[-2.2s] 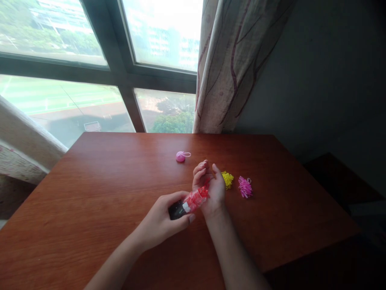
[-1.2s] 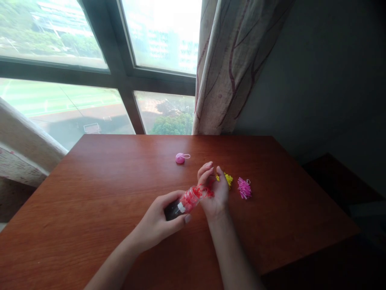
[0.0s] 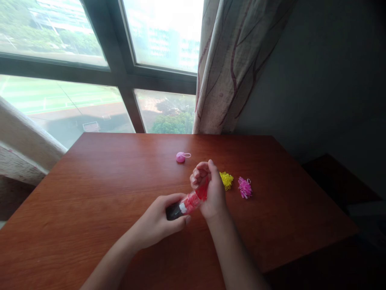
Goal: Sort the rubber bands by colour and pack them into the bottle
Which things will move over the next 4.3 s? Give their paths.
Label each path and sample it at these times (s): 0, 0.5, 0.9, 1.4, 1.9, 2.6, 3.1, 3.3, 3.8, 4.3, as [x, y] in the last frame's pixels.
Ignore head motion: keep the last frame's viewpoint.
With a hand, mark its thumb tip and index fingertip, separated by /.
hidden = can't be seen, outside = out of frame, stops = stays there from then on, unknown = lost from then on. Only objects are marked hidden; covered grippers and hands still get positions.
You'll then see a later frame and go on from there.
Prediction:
small clear plastic bottle: [184, 206] [185, 206] [185, 202] [184, 202] [183, 200] [186, 204] [183, 200] stops
bunch of red rubber bands: [198, 195] [197, 195] [196, 192] [193, 195] [192, 193] [195, 196] [188, 195] [193, 192] [191, 193] [190, 195]
left hand: [190, 217]/[190, 213] [189, 216]/[192, 211] [191, 212]/[193, 206] [190, 213]/[193, 204] [192, 208]/[194, 197] [192, 215]/[194, 205] [196, 207]/[196, 191] stops
right hand: [209, 160]/[201, 168] [207, 162]/[194, 170] [205, 177]/[202, 157] [196, 189]/[198, 165] [203, 173]/[196, 159] [211, 161]/[195, 151] [192, 183]/[185, 155] [200, 179]/[192, 151] [199, 188]/[194, 160] [195, 190]/[186, 168]

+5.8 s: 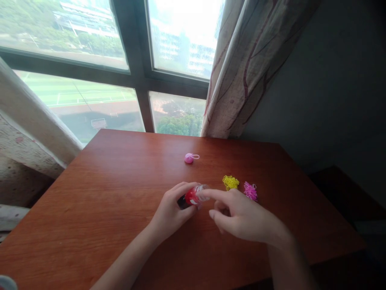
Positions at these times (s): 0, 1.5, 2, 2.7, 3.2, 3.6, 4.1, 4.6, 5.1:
small clear plastic bottle: [192, 197] [192, 196] [194, 197] [206, 200] [204, 201] [201, 200] stops
bunch of red rubber bands: [191, 197] [191, 197] [191, 198] [202, 203] [200, 203] [197, 202] stops
left hand: [198, 204]/[203, 189] [199, 204]/[199, 187] [201, 205]/[202, 189] [205, 209]/[211, 201] [204, 210]/[208, 204] [201, 210]/[205, 205] [201, 210]/[203, 205] [201, 211]/[203, 207] [199, 212]/[197, 213]
right hand: [215, 214]/[199, 206] [221, 176]/[222, 179] [229, 173]/[226, 178] [231, 165]/[230, 170] [227, 167]/[226, 171] [226, 168]/[226, 170] [228, 169]/[225, 166] [225, 168]/[225, 170] [222, 167]/[222, 170]

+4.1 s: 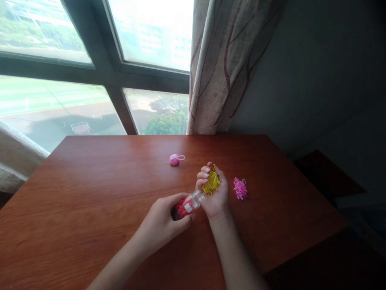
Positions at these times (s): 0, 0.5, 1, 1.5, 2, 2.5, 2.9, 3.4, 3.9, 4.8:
bunch of yellow rubber bands: [211, 182] [211, 186] [209, 185] [210, 187] [208, 187] [204, 189] [206, 189] [205, 189] [203, 188] [208, 190]
left hand: [189, 216]/[192, 211] [189, 218]/[192, 212] [187, 220]/[185, 220] [191, 217]/[191, 217] [189, 218]/[185, 222] [190, 216]/[189, 218] [191, 217]/[188, 219] [194, 217]/[194, 218] [195, 212]/[195, 212] [195, 217]/[192, 219]
right hand: [214, 168]/[212, 166] [212, 168]/[211, 171] [209, 167]/[209, 171] [215, 168]/[214, 172] [206, 168]/[206, 171] [204, 168]/[202, 169] [211, 164]/[208, 177] [212, 164]/[208, 176] [209, 166]/[206, 174] [214, 164]/[211, 175]

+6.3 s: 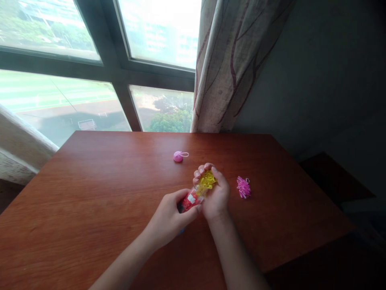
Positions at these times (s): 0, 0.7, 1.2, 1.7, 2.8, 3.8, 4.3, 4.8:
bunch of yellow rubber bands: [206, 182] [200, 193] [206, 186] [201, 192] [200, 190] [200, 189] [205, 195] [203, 198]
left hand: [198, 206]/[199, 207] [197, 207]/[196, 208] [197, 207]/[197, 206] [196, 207]/[196, 206] [195, 206]/[193, 205] [194, 206]/[193, 204] [195, 214]/[200, 204] [197, 216]/[196, 215]
right hand: [211, 168]/[210, 171] [202, 185]/[209, 177] [215, 169]/[209, 170] [203, 185]/[208, 168] [203, 181]/[208, 171] [206, 167]/[206, 168] [215, 166]/[217, 165] [214, 163]/[213, 170]

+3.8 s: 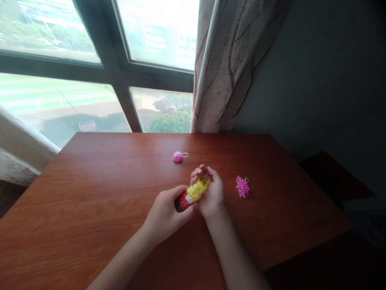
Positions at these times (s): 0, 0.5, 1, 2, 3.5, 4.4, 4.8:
small clear plastic bottle: [189, 197] [193, 203] [191, 205] [190, 200] [189, 200] [189, 199] [189, 203]
bunch of yellow rubber bands: [199, 188] [204, 194] [202, 197] [200, 192] [199, 193] [199, 192] [200, 196]
left hand: [193, 205]/[192, 204] [195, 213]/[199, 204] [196, 215]/[195, 215] [195, 211]/[190, 212] [193, 209]/[191, 210] [193, 209]/[189, 211] [192, 214]/[190, 214]
right hand: [205, 167]/[205, 168] [214, 165]/[216, 165] [212, 163]/[212, 169] [207, 172]/[207, 165] [205, 182]/[202, 161] [205, 174]/[204, 169] [205, 168]/[197, 166]

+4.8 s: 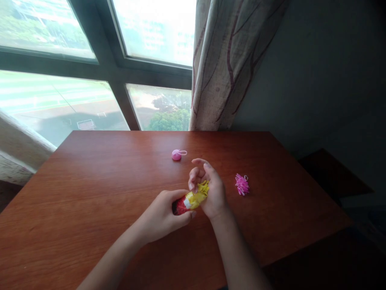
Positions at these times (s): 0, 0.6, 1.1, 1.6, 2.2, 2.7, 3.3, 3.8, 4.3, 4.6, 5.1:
small clear plastic bottle: [188, 201] [187, 197] [186, 197] [186, 195] [187, 202] [186, 200] [186, 200] [188, 197] [186, 192] [184, 192] [187, 199]
bunch of red rubber bands: [182, 206] [182, 202] [181, 202] [180, 199] [180, 206] [180, 204] [180, 205] [183, 201] [180, 195] [179, 195] [180, 199]
bunch of yellow rubber bands: [198, 194] [196, 190] [193, 193] [193, 190] [195, 196] [194, 194] [194, 194] [194, 192] [190, 188] [188, 189] [188, 199]
left hand: [191, 212]/[189, 212] [194, 206]/[194, 204] [191, 205]/[189, 205] [190, 204]/[186, 204] [190, 212]/[186, 214] [193, 208]/[191, 209] [189, 209]/[192, 205] [194, 204]/[196, 191] [198, 201]/[195, 184] [197, 201]/[195, 184] [189, 207]/[197, 191]
right hand: [203, 165]/[196, 164] [204, 173]/[199, 163] [195, 186]/[199, 168] [204, 175]/[206, 168] [211, 162]/[208, 163] [201, 177]/[200, 160] [202, 170]/[188, 164] [198, 175]/[196, 153] [201, 170]/[192, 156] [194, 184]/[187, 169] [193, 197]/[178, 183]

